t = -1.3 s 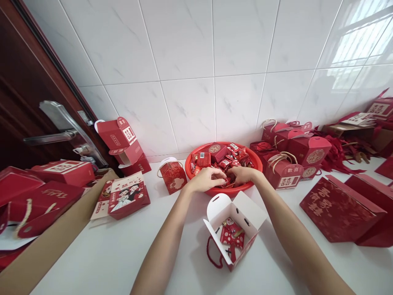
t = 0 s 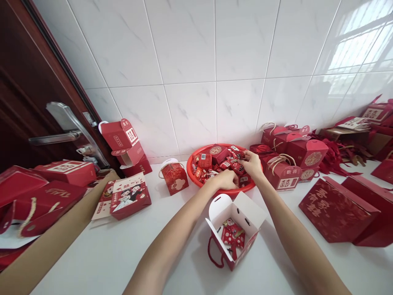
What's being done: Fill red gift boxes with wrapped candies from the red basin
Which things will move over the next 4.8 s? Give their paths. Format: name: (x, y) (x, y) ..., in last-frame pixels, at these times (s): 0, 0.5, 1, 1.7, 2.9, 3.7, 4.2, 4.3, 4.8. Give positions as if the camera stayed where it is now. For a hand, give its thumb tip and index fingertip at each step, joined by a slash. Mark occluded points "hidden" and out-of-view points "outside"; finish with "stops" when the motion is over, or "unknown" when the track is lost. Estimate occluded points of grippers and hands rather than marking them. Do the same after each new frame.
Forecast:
left hand: (235, 190)/(237, 191) (233, 189)/(237, 189) (233, 189)/(235, 191) (232, 189)/(233, 192) (236, 174)/(234, 170) (231, 178)/(234, 177) (227, 170)/(229, 170) (230, 171)/(232, 168) (233, 164)/(228, 172)

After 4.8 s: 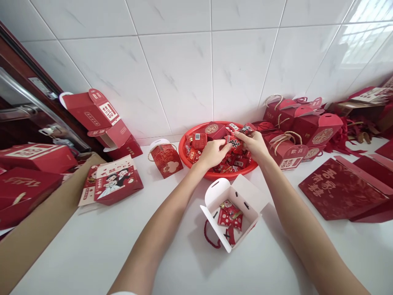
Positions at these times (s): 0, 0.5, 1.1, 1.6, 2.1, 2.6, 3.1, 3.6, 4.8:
red candy with white label: (233, 142) (226, 136) (220, 138) (217, 143) (231, 152) (236, 199) (221, 220) hidden hidden
left hand: (231, 144)/(225, 154) (224, 139)/(219, 148) (219, 139)/(215, 149) (218, 143)/(218, 146) (232, 156)/(229, 143) (224, 184)/(226, 168) (210, 231)/(219, 203) (219, 213)/(225, 190) (235, 233)/(227, 211)
right hand: (232, 131)/(239, 138) (229, 139)/(229, 137) (240, 158)/(241, 156) (245, 154)/(237, 155) (241, 155)/(230, 143) (242, 188)/(230, 193) (252, 196)/(250, 188) (249, 247)/(236, 210) (240, 218)/(223, 191)

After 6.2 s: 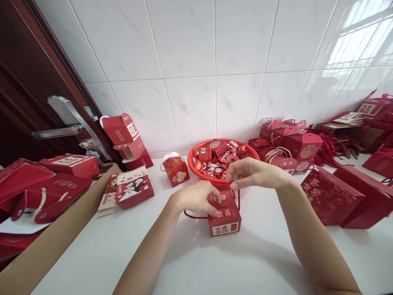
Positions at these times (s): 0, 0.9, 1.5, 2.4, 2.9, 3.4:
red gift box with red cord handles: (223, 214) (237, 201) (251, 185) (334, 147) (315, 169) (314, 169)
left hand: (219, 215)/(219, 209) (238, 181)/(245, 166) (221, 158)/(220, 164) (227, 172)/(227, 177) stops
right hand: (233, 189)/(231, 184) (235, 178)/(244, 184) (250, 145)/(256, 154) (334, 120)/(342, 121) (310, 143)/(323, 142) (300, 147)/(309, 146)

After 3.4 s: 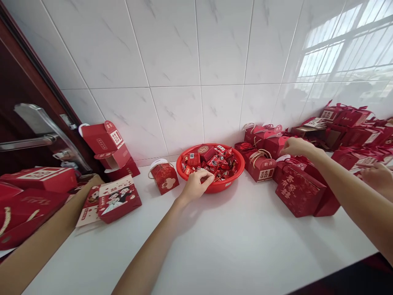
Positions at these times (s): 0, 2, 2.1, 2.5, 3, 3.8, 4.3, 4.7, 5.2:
red gift box without cord handles: (103, 138) (107, 143) (117, 139) (199, 210) (221, 218) (220, 221) (213, 220) (213, 215) (211, 216)
left hand: (214, 176)/(215, 181) (111, 130)/(100, 134) (120, 126)/(106, 133) (204, 209)/(205, 208) (227, 237)/(229, 228) (231, 256)/(222, 211) (221, 245)/(215, 215) (222, 219)/(220, 200) (214, 180)/(216, 170)
right hand: (277, 149)/(283, 148) (211, 228)/(211, 229) (211, 221)/(213, 224) (229, 186)/(230, 194) (219, 208)/(218, 195) (241, 211)/(239, 205) (231, 208)/(224, 202) (233, 175)/(230, 176) (222, 169)/(212, 162)

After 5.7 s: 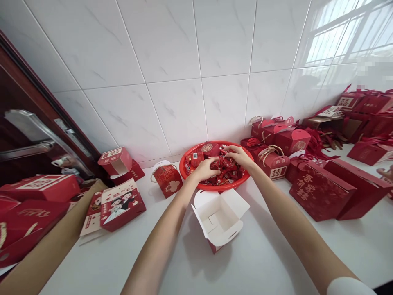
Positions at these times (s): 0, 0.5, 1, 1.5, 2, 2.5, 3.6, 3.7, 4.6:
bunch of red wrapped candies: (223, 152) (225, 149) (226, 149) (226, 149) (226, 149) (227, 149) (230, 150) (231, 150) (237, 147)
left hand: (220, 172)/(221, 157) (211, 163)/(217, 158) (212, 163)/(215, 151) (209, 167)/(218, 162) (224, 180)/(216, 177) (217, 157)/(215, 165) (225, 169)/(225, 164) (223, 176)/(226, 170) (223, 157)/(230, 154)
right hand: (225, 154)/(222, 152) (226, 151)/(230, 151) (228, 152)/(230, 150) (228, 154)/(229, 151) (229, 154)/(231, 151) (228, 154)/(229, 151) (234, 146)/(235, 146) (235, 145)/(234, 145) (236, 145)/(240, 144)

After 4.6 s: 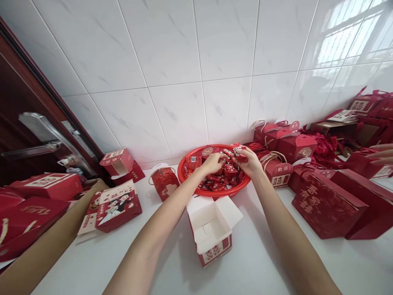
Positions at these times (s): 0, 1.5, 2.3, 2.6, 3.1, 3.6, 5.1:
bunch of red wrapped candies: (236, 152) (234, 154) (240, 153) (230, 166) (224, 176) (224, 182) (213, 191)
red candy with gold emblem: hidden hidden (216, 174) (205, 183) (198, 180) (199, 184) (208, 238)
left hand: (223, 163)/(230, 159) (219, 159)/(224, 159) (215, 181)/(212, 178) (202, 194)/(202, 185) (198, 185)/(200, 173) (197, 182)/(200, 180) (193, 220)/(199, 216)
right hand: (235, 150)/(239, 149) (236, 152)/(239, 146) (235, 152)/(233, 142) (222, 174)/(219, 159) (216, 184)/(211, 171) (218, 191)/(209, 179) (206, 202)/(199, 196)

